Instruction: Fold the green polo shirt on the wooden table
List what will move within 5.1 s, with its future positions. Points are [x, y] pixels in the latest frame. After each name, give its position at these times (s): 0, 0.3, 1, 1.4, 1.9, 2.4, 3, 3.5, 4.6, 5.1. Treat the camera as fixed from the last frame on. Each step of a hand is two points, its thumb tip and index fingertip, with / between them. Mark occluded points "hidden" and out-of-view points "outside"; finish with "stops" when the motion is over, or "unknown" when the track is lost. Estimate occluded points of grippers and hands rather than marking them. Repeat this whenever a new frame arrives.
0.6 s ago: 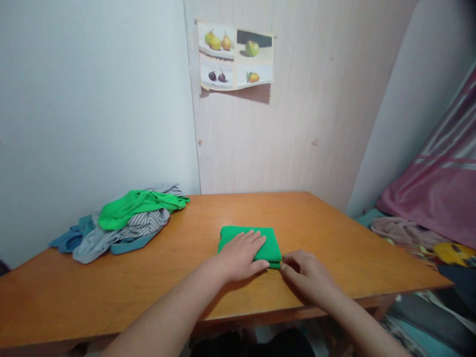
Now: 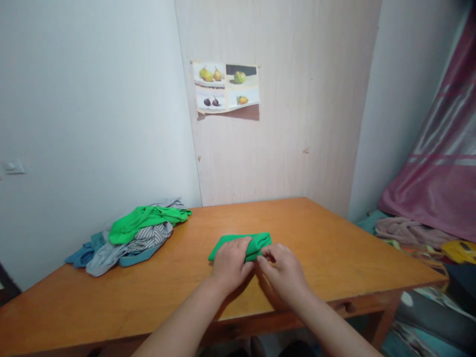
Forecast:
green polo shirt with white lettering: [242, 247] [240, 248] [246, 271] [247, 275] [248, 282] [253, 282] [238, 254] [236, 257] [254, 260] [253, 262]
left hand: [254, 262]/[253, 241] [239, 234]/[237, 222] [236, 241]/[237, 232] [234, 244]/[238, 237] [238, 252]/[242, 246] [234, 233]/[242, 231] [209, 231]/[222, 233] [209, 235]/[221, 238] [237, 257]/[230, 242] [227, 257]/[228, 262]
right hand: [263, 258]/[264, 260] [269, 245]/[274, 228] [257, 257]/[249, 245] [271, 253]/[269, 220] [276, 260]/[274, 250] [266, 236]/[262, 235] [262, 251]/[254, 258] [264, 254]/[262, 242] [281, 254]/[279, 245] [279, 248]/[275, 248]

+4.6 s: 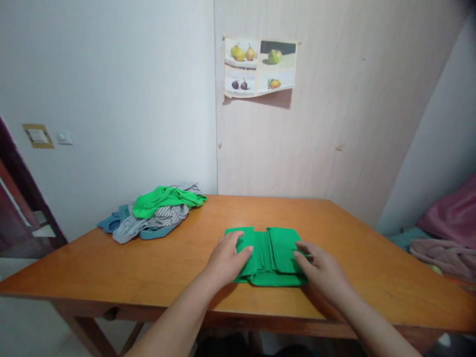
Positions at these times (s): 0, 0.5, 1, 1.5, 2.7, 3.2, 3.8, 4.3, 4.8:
green polo shirt with white lettering: [266, 257] [266, 259] [269, 257] [266, 258] [266, 254] [265, 248] [263, 251] [259, 245] [260, 245]
left hand: [249, 250]/[243, 234] [240, 250]/[239, 254] [185, 261]/[183, 250] [197, 253]/[208, 239] [203, 208]/[201, 209] [206, 202]/[203, 202] [217, 212]/[214, 213] [213, 250]/[221, 239] [212, 270]/[222, 246]

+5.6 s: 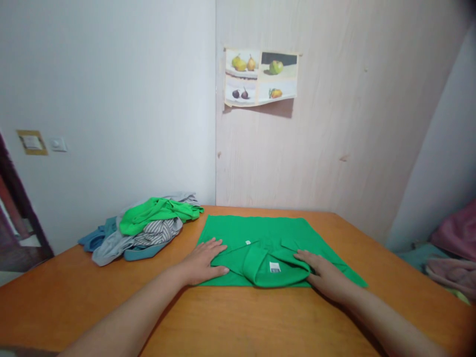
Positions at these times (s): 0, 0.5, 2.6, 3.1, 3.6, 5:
green polo shirt with white lettering: [264, 250] [263, 243] outside [294, 300] [271, 275] [261, 259]
left hand: [226, 272]/[227, 248] [215, 249]/[223, 243] outside [204, 251]/[217, 249] [218, 243]/[220, 244] [220, 226]/[217, 224]
right hand: [305, 274]/[294, 256] [297, 253]/[288, 248] unknown

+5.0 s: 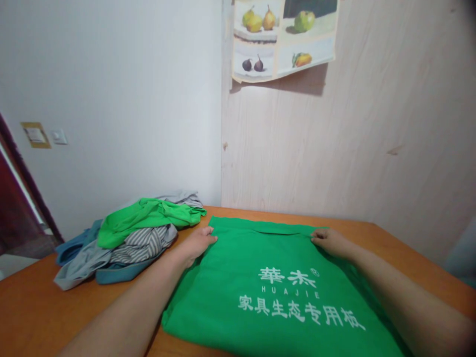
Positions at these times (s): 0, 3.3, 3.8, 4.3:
green polo shirt with white lettering: [275, 286] [284, 302] [284, 306] [284, 299]
left hand: [222, 238]/[220, 233] [227, 239]/[226, 239] [247, 242]/[246, 240] [266, 241]/[258, 237]
right hand: [310, 238]/[312, 242] [352, 266]/[360, 267] unknown

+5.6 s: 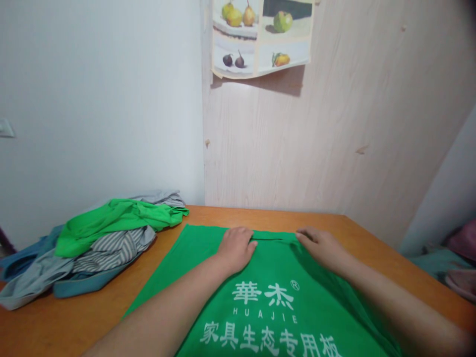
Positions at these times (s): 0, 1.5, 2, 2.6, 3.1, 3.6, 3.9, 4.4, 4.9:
green polo shirt with white lettering: [262, 294] [246, 297] [243, 291] [243, 287] [247, 288] [252, 289] [252, 290] stops
left hand: [252, 240]/[251, 236] [188, 240]/[184, 245] [191, 259]/[181, 258] [187, 251]/[185, 244] [197, 250]/[199, 234] [197, 267]/[197, 247] [196, 267]/[194, 246] [196, 265]/[194, 246] [194, 266]/[191, 244]
right hand: [304, 236]/[302, 239] [275, 236]/[285, 243] [274, 245]/[283, 244] [271, 241]/[282, 242] [256, 239]/[260, 229] [247, 254]/[253, 238] [259, 244]/[262, 236] [282, 239]/[285, 245] [281, 239]/[281, 242]

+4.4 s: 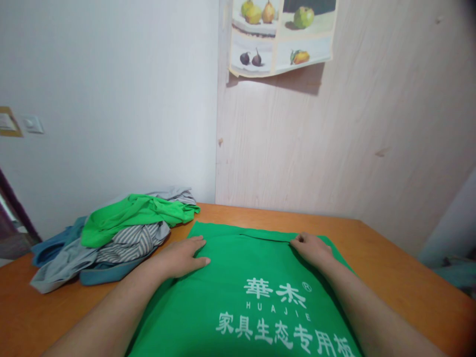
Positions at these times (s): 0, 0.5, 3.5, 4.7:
green polo shirt with white lettering: [263, 292] [263, 293] [275, 345] [269, 297]
left hand: [209, 262]/[206, 243] [207, 262]/[203, 241] [158, 304]/[150, 308] [201, 246]/[195, 252]

